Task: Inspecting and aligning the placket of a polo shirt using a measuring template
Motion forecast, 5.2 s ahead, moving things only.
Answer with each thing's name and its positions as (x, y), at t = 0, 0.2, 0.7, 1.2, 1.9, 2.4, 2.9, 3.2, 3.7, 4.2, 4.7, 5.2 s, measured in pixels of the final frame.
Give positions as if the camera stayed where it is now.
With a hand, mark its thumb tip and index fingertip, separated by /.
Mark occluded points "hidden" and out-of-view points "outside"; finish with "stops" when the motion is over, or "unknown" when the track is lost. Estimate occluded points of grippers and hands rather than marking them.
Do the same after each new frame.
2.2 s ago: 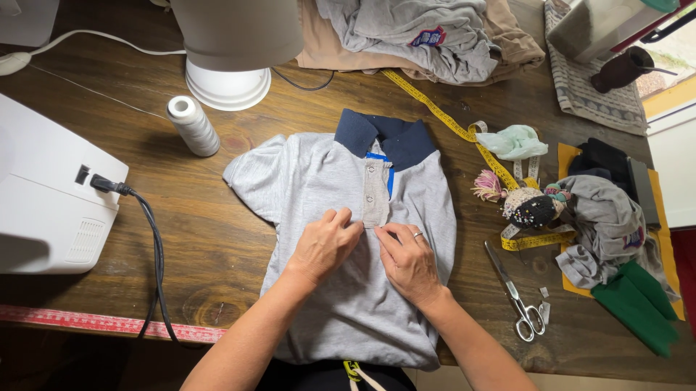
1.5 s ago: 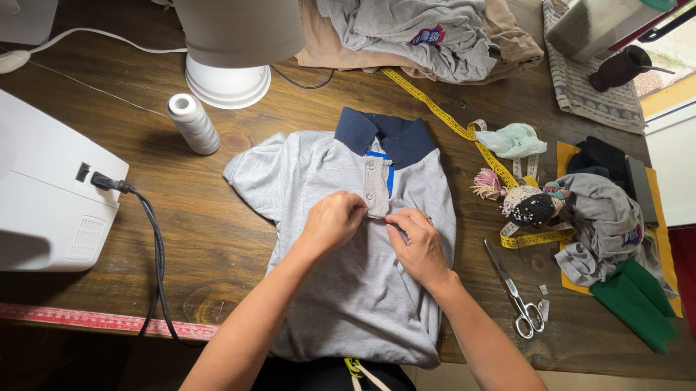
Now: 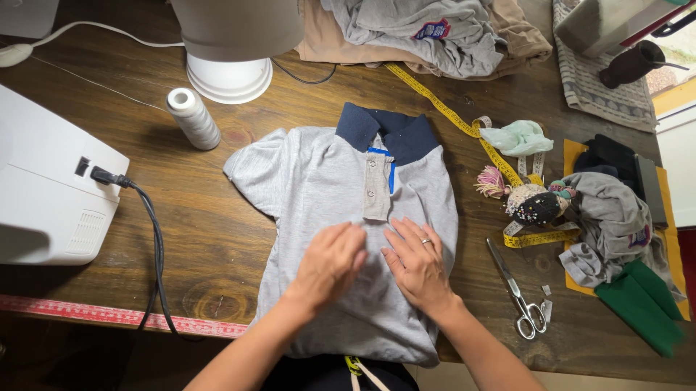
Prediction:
left hand: (365, 252)/(366, 232) (380, 284)/(371, 238) (378, 290)/(371, 228) (379, 288)/(373, 226) (366, 222)/(363, 223) (363, 228)/(366, 223) (363, 227)/(363, 226) (363, 228)/(363, 225) (364, 224)/(368, 219) (366, 228)/(371, 223) (375, 235)/(377, 217) (381, 241)/(377, 216)
right hand: (381, 249)/(385, 232) (388, 250)/(388, 225) (381, 225)/(380, 209) (380, 210)/(374, 206) (381, 223)/(375, 220) (385, 228)/(375, 224) (386, 225)/(378, 224) (386, 227)/(379, 226) (386, 222)/(381, 222) (389, 226)/(378, 223) (373, 161)/(373, 149) (370, 151)/(375, 156)

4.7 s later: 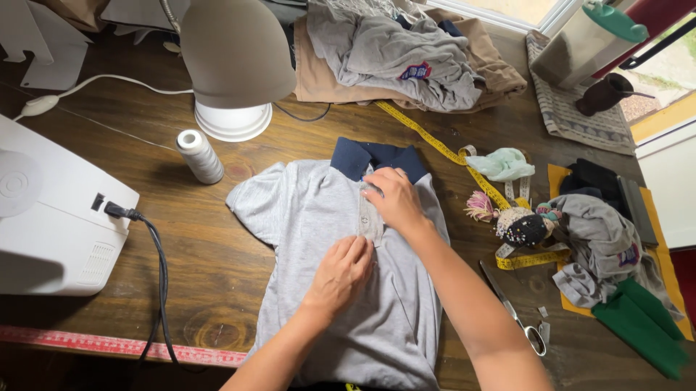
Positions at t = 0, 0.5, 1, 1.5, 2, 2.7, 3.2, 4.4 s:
left hand: (370, 261)/(370, 243) (374, 266)/(370, 242) (386, 275)/(377, 241) (401, 297)/(375, 241) (405, 309)/(385, 246) (380, 294)/(351, 248) (380, 296)/(352, 309) (394, 299)/(376, 251)
right hand: (365, 190)/(365, 179) (363, 181)/(367, 185) (361, 192)/(370, 192) (360, 182)/(372, 182) (362, 187)/(372, 186) (379, 250)/(365, 240) (396, 275)/(387, 272) (371, 387)/(363, 379)

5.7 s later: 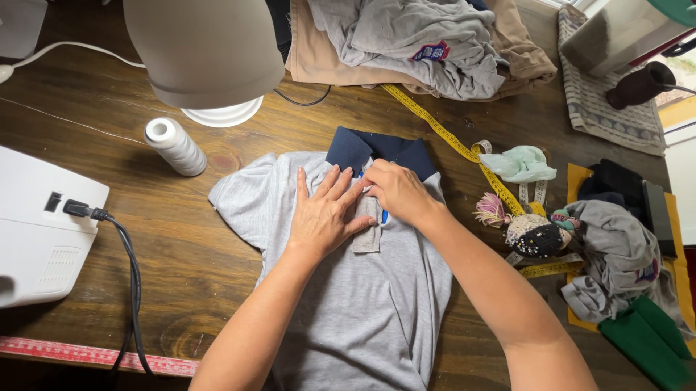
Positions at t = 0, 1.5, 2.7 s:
small white measuring template: (368, 189) (373, 205) (368, 220)
left hand: (376, 220)/(365, 182) (377, 240)/(364, 193) (376, 241)/(363, 192)
right hand: (366, 190)/(372, 188) (364, 216)/(371, 208) (368, 225)/(370, 222)

